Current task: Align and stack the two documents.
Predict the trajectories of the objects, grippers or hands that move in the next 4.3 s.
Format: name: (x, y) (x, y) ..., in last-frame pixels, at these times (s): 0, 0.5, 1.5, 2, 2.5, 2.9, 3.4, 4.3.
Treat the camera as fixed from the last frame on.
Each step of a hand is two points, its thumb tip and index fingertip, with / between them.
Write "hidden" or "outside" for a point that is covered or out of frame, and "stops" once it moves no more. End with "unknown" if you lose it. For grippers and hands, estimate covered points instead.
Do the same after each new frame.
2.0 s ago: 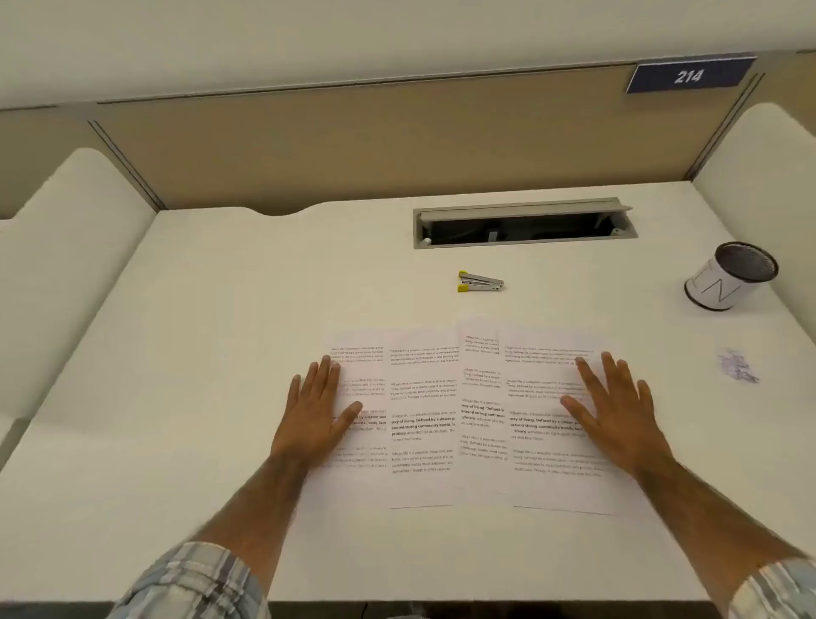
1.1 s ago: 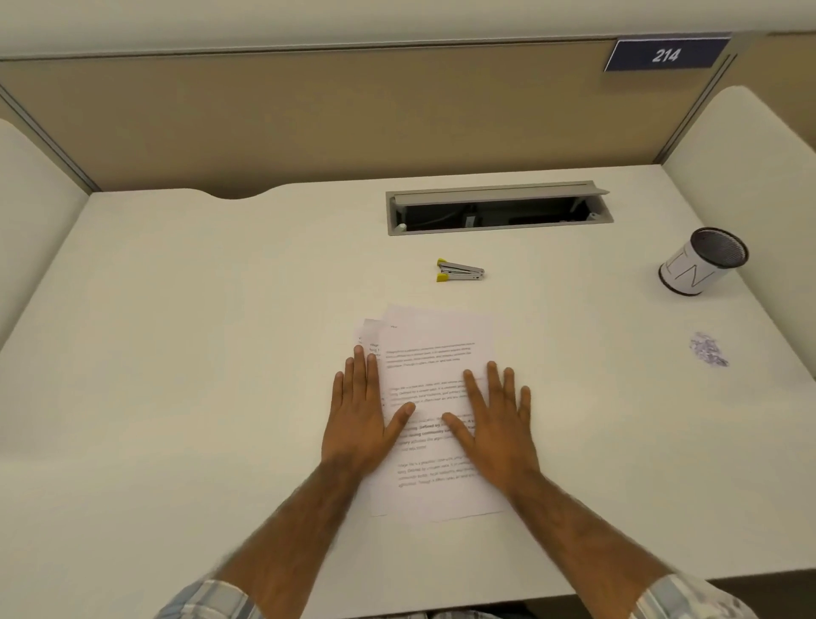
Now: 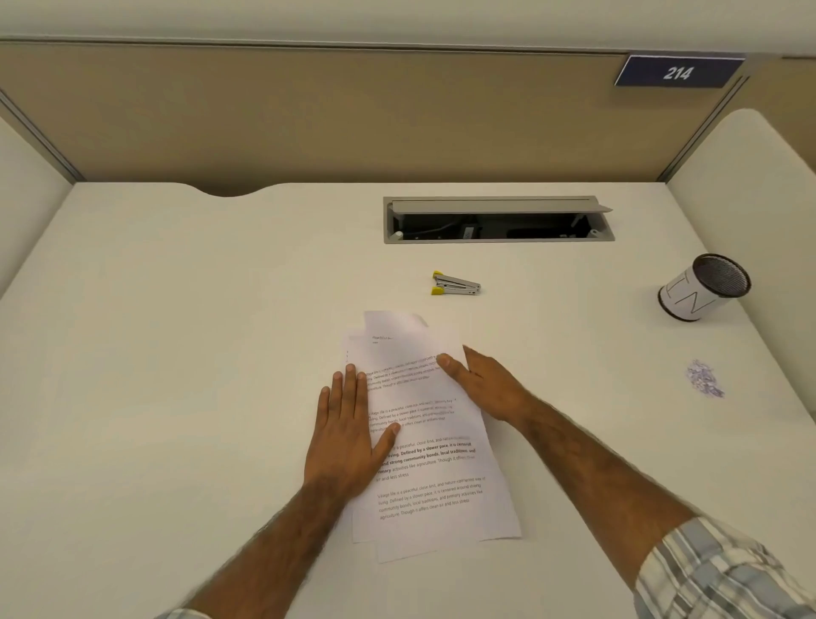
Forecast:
stack of printed paper sheets: (430, 437) (426, 439) (445, 378) (465, 370) (462, 381) (458, 384) (457, 380) (440, 294)
left hand: (392, 422)/(358, 372) (391, 421)/(357, 372) (394, 371)/(397, 355) (408, 362)/(415, 341) (425, 365)/(428, 344) (416, 366)/(423, 341) (418, 365)/(419, 341) (280, 261)/(325, 253)
right hand: (438, 357)/(433, 356) (431, 376)/(442, 331) (490, 376)/(489, 354) (506, 366)/(518, 338) (523, 371)/(523, 338) (526, 371)/(515, 348) (513, 371)/(505, 348) (529, 351)/(538, 320)

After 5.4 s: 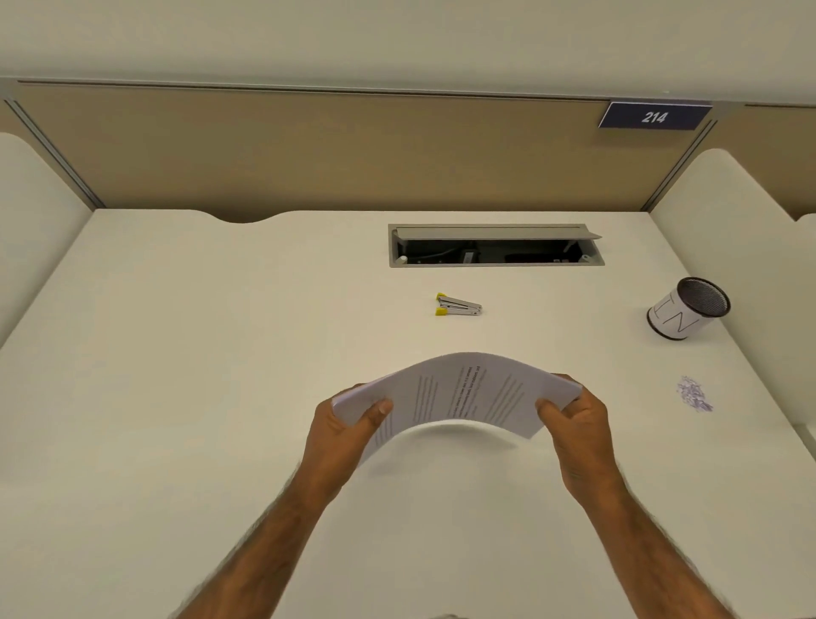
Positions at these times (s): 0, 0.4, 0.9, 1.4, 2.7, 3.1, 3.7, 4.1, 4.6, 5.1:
stack of printed paper sheets: (459, 393) (455, 398) (474, 345) (476, 350) (466, 379) (461, 374) (449, 304) (457, 371) (454, 373) (456, 394)
left hand: (386, 400)/(387, 382) (386, 397)/(387, 382) (386, 368)/(387, 340) (362, 357)/(384, 345) (429, 366)/(434, 349) (404, 341)/(415, 329) (351, 301)/(360, 271) (375, 352)/(381, 338) (374, 373)/(377, 356) (384, 390)/(388, 378)
right hand: (537, 403)/(531, 377) (526, 404)/(523, 384) (497, 394)/(503, 367) (508, 380)/(510, 355) (517, 372)/(508, 353) (516, 377)/(505, 363) (531, 376)/(547, 336) (543, 381)/(547, 356) (540, 381)/(541, 364) (538, 397)/(527, 384)

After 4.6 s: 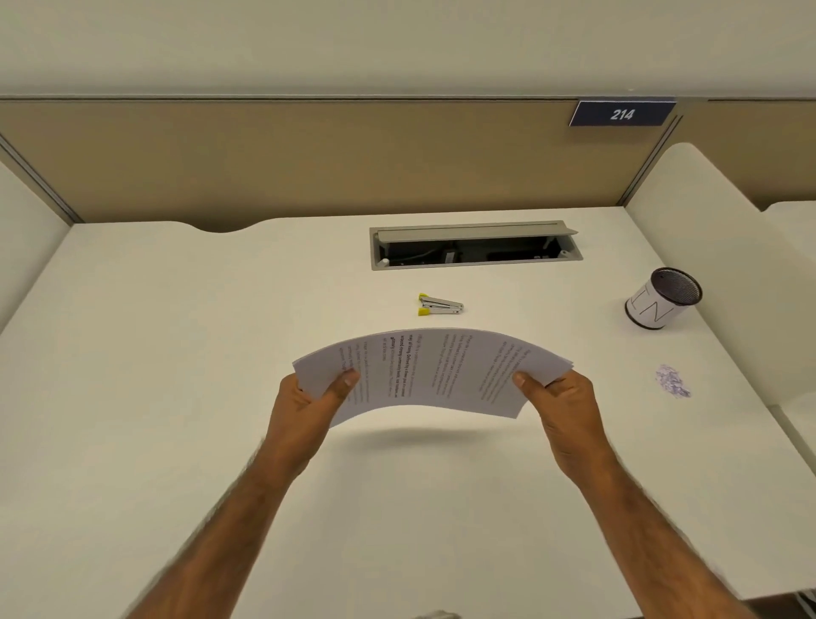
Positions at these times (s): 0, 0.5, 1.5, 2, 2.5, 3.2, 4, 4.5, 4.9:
stack of printed paper sheets: (431, 370) (435, 391) (430, 349) (404, 368) (430, 366) (442, 376) (450, 364) (449, 373) (413, 312)
left hand: (350, 374)/(354, 357) (363, 390)/(367, 378) (354, 358)/(357, 340) (349, 361)/(346, 335) (355, 372)/(375, 361) (398, 371)/(404, 355) (405, 349)/(419, 333) (412, 359)/(419, 341) (349, 304)/(345, 272)
right hand: (516, 374)/(515, 357) (515, 390)/(504, 378) (505, 382)/(516, 369) (481, 339)/(470, 331) (474, 350)/(471, 322) (478, 365)/(474, 348) (497, 344)/(489, 323) (493, 352)/(490, 331) (512, 374)/(509, 360)

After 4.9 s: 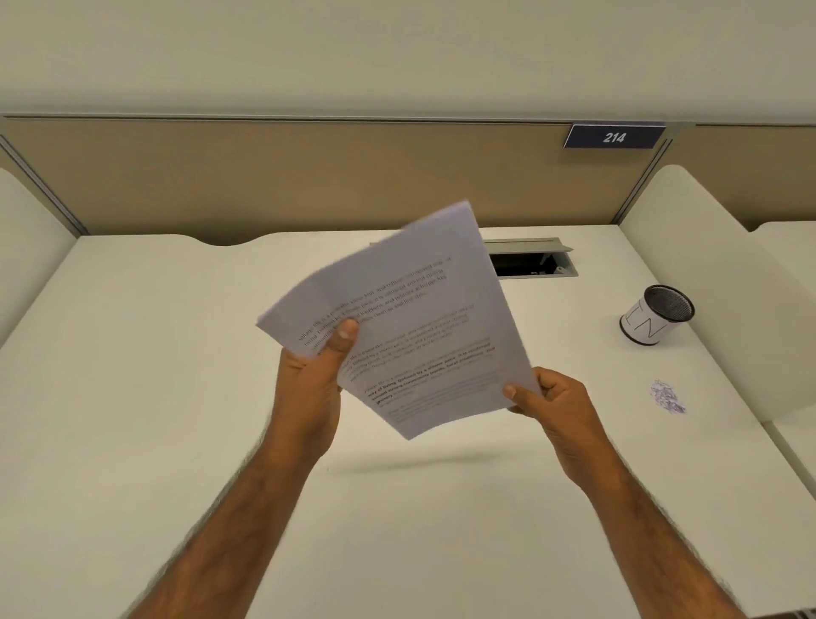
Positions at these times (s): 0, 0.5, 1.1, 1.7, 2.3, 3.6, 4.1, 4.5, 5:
stack of printed paper sheets: (411, 325) (438, 311) (448, 381) (452, 405) (446, 407) (447, 411) (454, 415) (453, 414) (439, 399)
left hand: (349, 318)/(346, 287) (310, 318)/(314, 287) (369, 382)/(378, 365) (375, 409)/(379, 391) (378, 408)/(381, 395) (379, 385)/(385, 380) (379, 395)/(391, 396) (378, 401)/(388, 403) (372, 389)/(382, 391)
right hand: (507, 387)/(504, 374) (516, 367)/(522, 332) (521, 390)/(522, 373) (515, 410)/(514, 393) (514, 412)/(511, 395) (527, 396)/(519, 384) (530, 396)/(522, 389) (523, 399)/(514, 395) (511, 327)/(523, 348)

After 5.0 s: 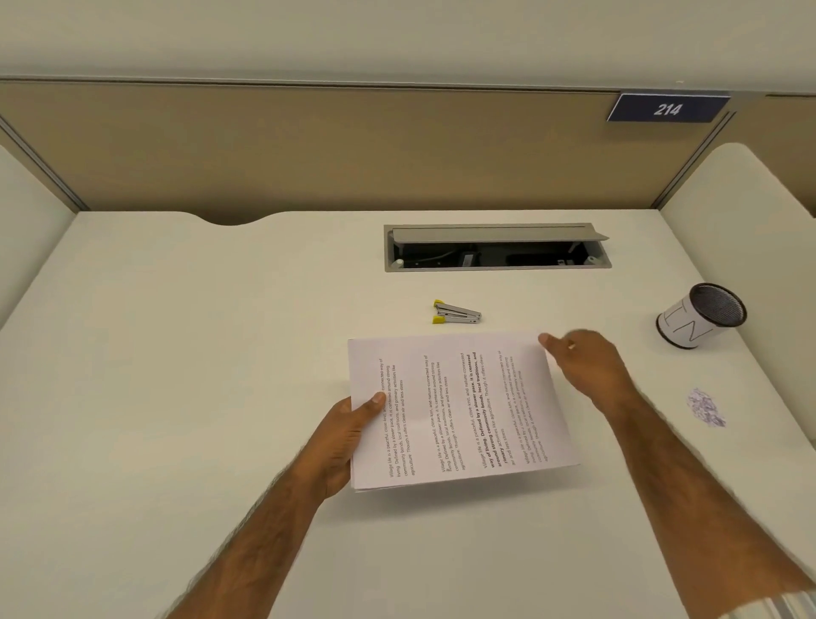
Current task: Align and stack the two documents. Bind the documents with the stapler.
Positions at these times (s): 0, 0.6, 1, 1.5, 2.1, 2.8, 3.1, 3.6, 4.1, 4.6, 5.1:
stack of printed paper sheets: (456, 408) (450, 414) (448, 397) (443, 382) (451, 382) (455, 385) (462, 370) (450, 323) (463, 317) (471, 323) (483, 314)
small yellow and silver stapler: (456, 313) (448, 310) (453, 262) (582, 344) (575, 389) (569, 408) (581, 388) (630, 405) (462, 486) (420, 493) (433, 505)
left hand: (385, 396)/(395, 395) (381, 398)/(392, 399) (382, 384)/(392, 384) (364, 373)/(378, 368) (372, 388)/(376, 375) (386, 402)/(382, 382) (385, 384)/(392, 371) (379, 340)/(382, 322) (395, 332)/(397, 315) (400, 336)/(403, 320) (402, 334)/(409, 319)
right hand: (539, 331)/(552, 354) (452, 315)/(456, 304) (452, 271)/(460, 264) (549, 325)/(559, 335) (540, 385)/(539, 367) (536, 395)/(534, 388) (549, 375)/(549, 375) (583, 368)/(595, 384) (440, 497)/(457, 482) (394, 498)/(410, 503) (406, 465)/(402, 461)

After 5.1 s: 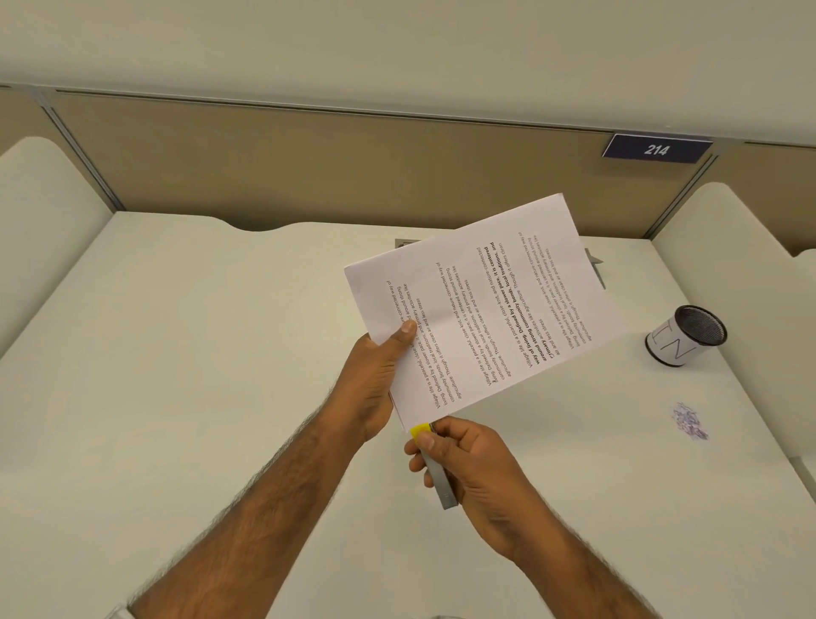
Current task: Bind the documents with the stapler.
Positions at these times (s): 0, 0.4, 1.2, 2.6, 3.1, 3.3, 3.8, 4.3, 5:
stack of printed paper sheets: (485, 310) (489, 310) (497, 312) (472, 313) (450, 319) (450, 320) (448, 324) (447, 324) (468, 401)
small yellow and silver stapler: (435, 466) (440, 461) (442, 458) (438, 421) (446, 428) (444, 431) (442, 427) (459, 427) (510, 356)
left hand: (413, 324)/(419, 312) (418, 327)/(424, 316) (424, 330)/(429, 319) (409, 329)/(411, 320) (399, 335)/(403, 324) (400, 337)/(402, 326) (398, 339)/(400, 330) (398, 337)/(399, 326) (416, 375)/(425, 376)
right hand: (413, 431)/(408, 434) (416, 422)/(411, 411) (425, 413)/(423, 395) (416, 427)/(439, 425) (427, 431)/(444, 424) (425, 432)/(439, 418) (423, 428)/(433, 406) (438, 434)/(449, 425) (482, 362)/(494, 344)

